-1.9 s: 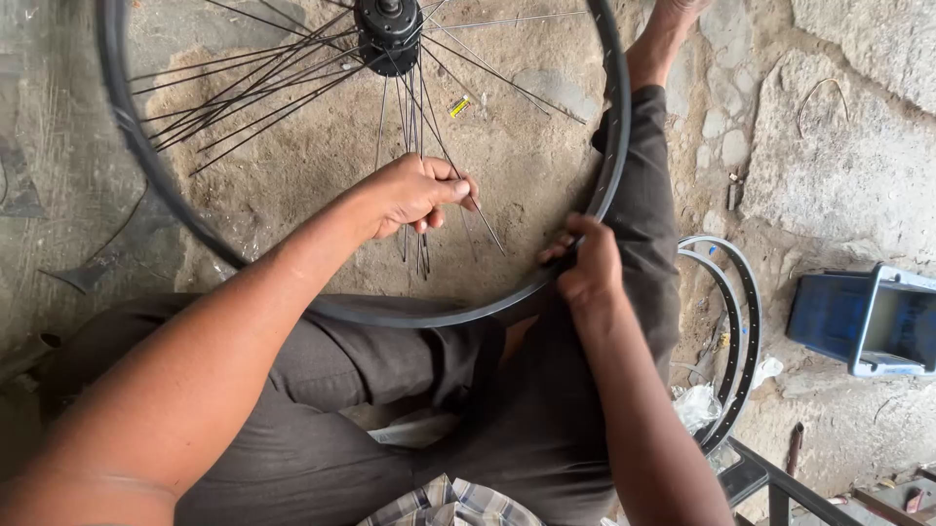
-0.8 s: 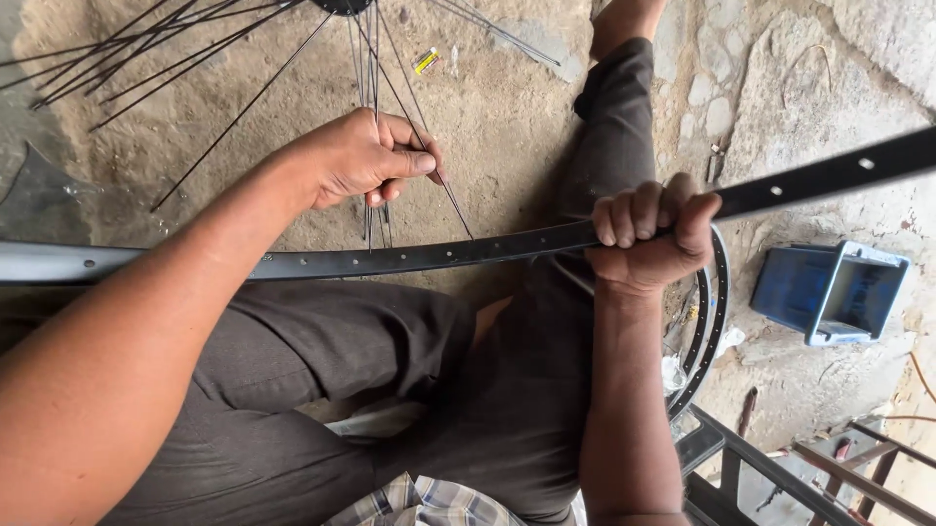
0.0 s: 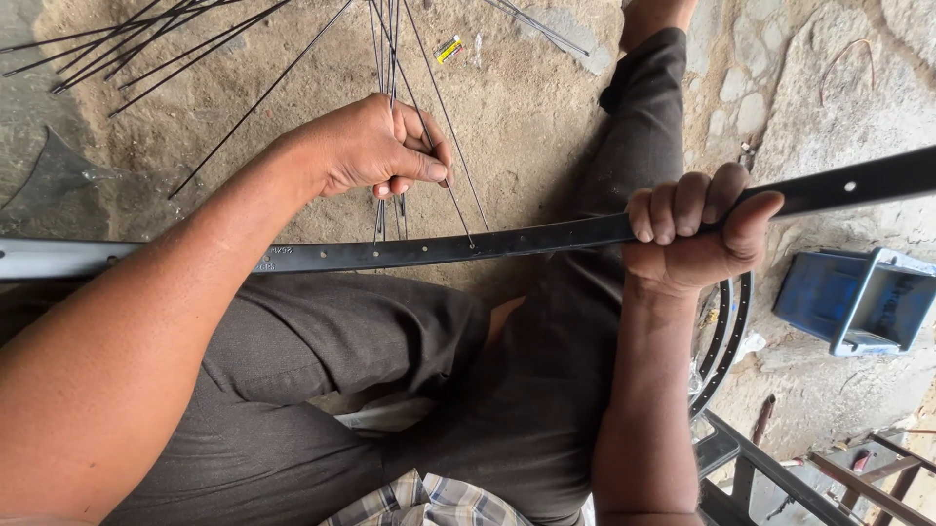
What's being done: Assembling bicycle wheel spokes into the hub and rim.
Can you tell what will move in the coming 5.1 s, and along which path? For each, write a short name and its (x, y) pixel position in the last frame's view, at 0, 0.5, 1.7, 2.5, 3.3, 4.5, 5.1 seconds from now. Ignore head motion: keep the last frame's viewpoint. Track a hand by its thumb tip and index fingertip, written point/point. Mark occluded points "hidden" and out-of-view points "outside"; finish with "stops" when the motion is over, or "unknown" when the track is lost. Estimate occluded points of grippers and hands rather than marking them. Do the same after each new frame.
black bicycle rim: (483, 245) (477, 240) (499, 214) (515, 206) (540, 187) stops
left hand: (446, 172)/(446, 167) (445, 168)/(445, 164) (474, 158)/(477, 177) (491, 141)/(500, 165) (508, 117)/(518, 145) (511, 121)/(519, 147) (509, 126)/(516, 151)
right hand: (789, 203)/(715, 228) (761, 127)/(699, 174) (769, 135)/(758, 128) (667, 227)/(670, 225) (565, 219)/(560, 214) (543, 232)/(535, 234) (634, 227)/(610, 223)

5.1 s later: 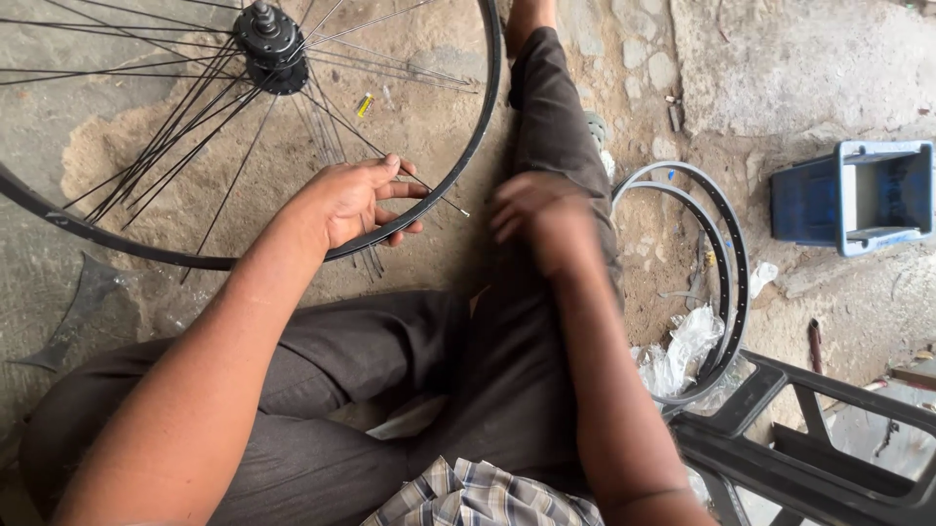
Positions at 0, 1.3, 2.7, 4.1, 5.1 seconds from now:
black hub with spokes: (272, 48) (257, 49) (243, 38) (243, 40) (245, 47)
small silver spoke nipple: (465, 213) (455, 218) (451, 220) stops
right hand: (520, 191)/(502, 195) (547, 239)/(529, 234) (367, 278)/(362, 285) (375, 257)/(356, 284) (373, 260)/(356, 289)

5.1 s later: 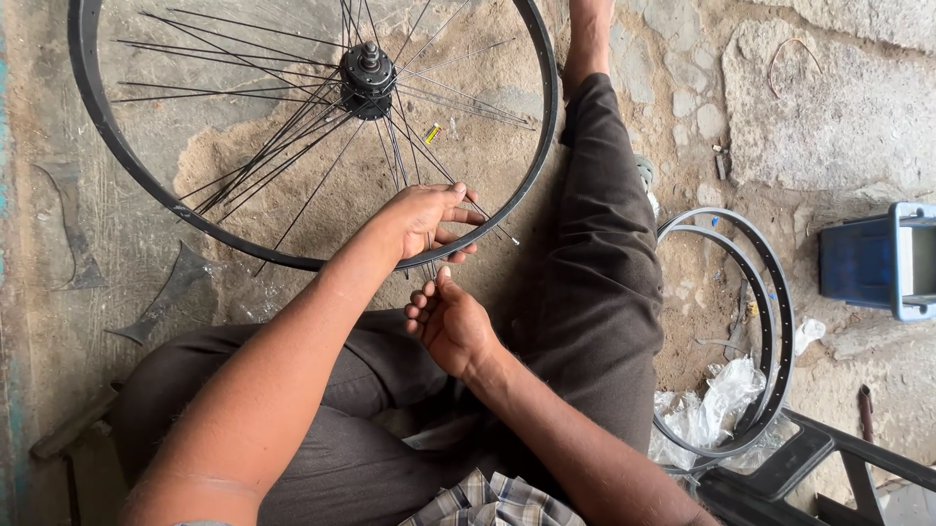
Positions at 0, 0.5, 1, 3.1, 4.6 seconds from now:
black bicycle rim: (497, 219) (483, 223) (504, 235) (466, 309) (463, 306)
black hub with spokes: (367, 80) (363, 80) (359, 111) (351, 164) (355, 109)
left hand: (461, 185)/(474, 199) (449, 186)/(465, 201) (405, 214)/(399, 218) (357, 145)/(348, 144) (402, 178)/(410, 187)
right hand: (445, 266)/(429, 290) (464, 256)/(471, 245) (431, 309)/(423, 264) (391, 381)/(395, 369) (424, 191)/(429, 163)

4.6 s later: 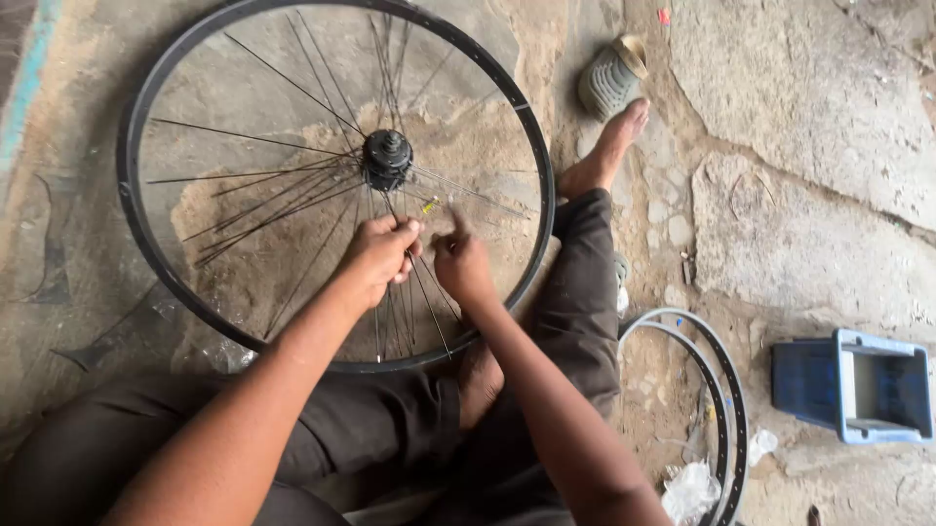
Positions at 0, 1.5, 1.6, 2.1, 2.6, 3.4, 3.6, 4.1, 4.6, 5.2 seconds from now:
black bicycle rim: (456, 348) (462, 332) (464, 330) (463, 335) (460, 331) (455, 334) (449, 341) (496, 318) (494, 313) (497, 298)
left hand: (417, 223)/(423, 232) (418, 216)/(426, 224) (419, 217)/(426, 223) (420, 216)/(427, 223) (421, 216)/(426, 221) (420, 217)/(432, 218) (443, 235)/(453, 234) (463, 272)/(468, 267) (461, 272)/(465, 264) (477, 287)/(483, 288)
right hand: (433, 238)/(441, 214) (479, 168)/(458, 160) (464, 182)/(447, 173) (463, 120)/(437, 114) (451, 185)/(442, 176) (433, 258)/(426, 244) (482, 314)/(473, 289) (606, 338)/(604, 338) (605, 328)/(606, 326) (611, 302)/(610, 292)

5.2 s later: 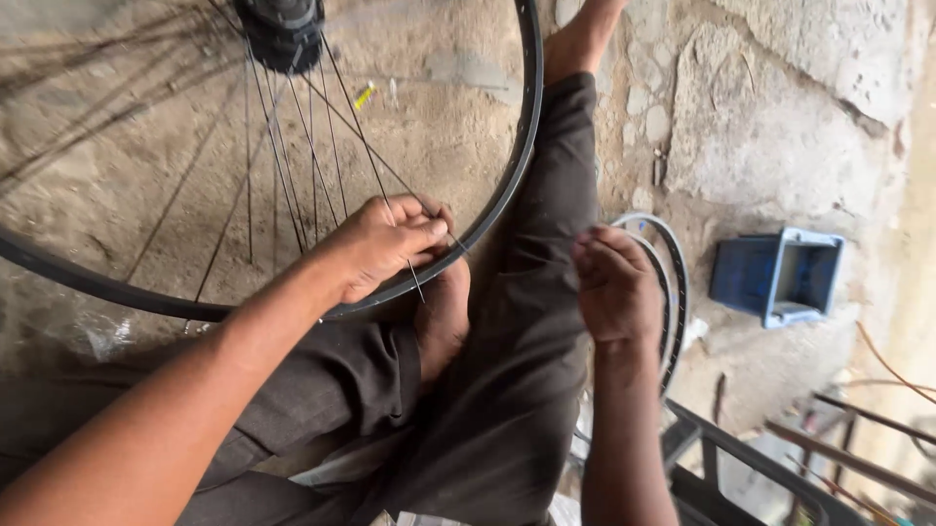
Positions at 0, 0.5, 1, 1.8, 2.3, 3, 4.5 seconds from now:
black bicycle rim: (468, 241) (466, 252) (467, 264) (467, 251) (467, 250) (471, 254) (459, 263)
black hub with spokes: (282, 29) (290, 58) (278, 56) (286, 65) (276, 62) (285, 58) (297, 26)
left hand: (443, 225)/(450, 225) (429, 219)/(437, 228) (413, 202)/(424, 214) (434, 230)/(445, 243) (434, 229)/(444, 244) (445, 254)/(445, 263) (439, 268)/(440, 276)
right hand: (602, 246)/(605, 236) (488, 240)/(486, 229) (492, 244)/(488, 235) (467, 265)/(479, 264) (461, 270)/(477, 266) (454, 276)/(451, 274) (715, 210)/(705, 199)

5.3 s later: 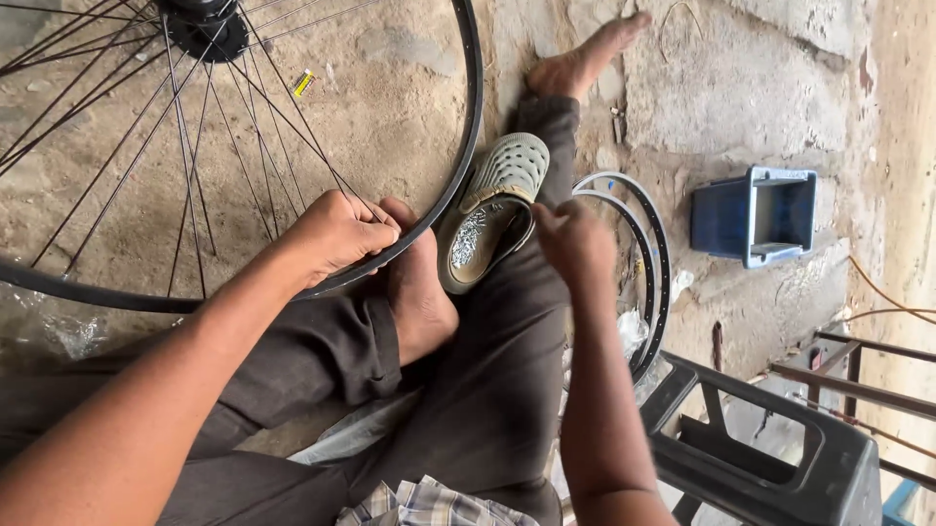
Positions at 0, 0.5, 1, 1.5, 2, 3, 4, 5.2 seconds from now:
black bicycle rim: (417, 231) (417, 237) (417, 242) (415, 242) (431, 236) (418, 226) (406, 252) (423, 256)
black hub with spokes: (205, 25) (210, 33) (210, 37) (205, 35) (228, 37) (198, 24) (293, 82) (238, 55)
grey-green clog holding spoke nipples: (493, 212) (496, 210) (511, 206) (515, 208) (507, 209) (503, 191) (526, 217) (520, 200)
left hand: (396, 236)/(400, 243) (398, 239)/(400, 245) (396, 243)/(400, 248) (395, 242)/(401, 246) (412, 239)/(402, 244) (402, 207)/(389, 221) (397, 218)/(389, 211) (405, 219)/(395, 213)
right hand: (534, 206)/(554, 219) (566, 179)/(567, 172) (576, 146)/(572, 135) (577, 149)/(587, 137) (559, 135)/(556, 131) (407, 148)/(403, 140) (533, 204)/(549, 176) (536, 198)/(541, 163)

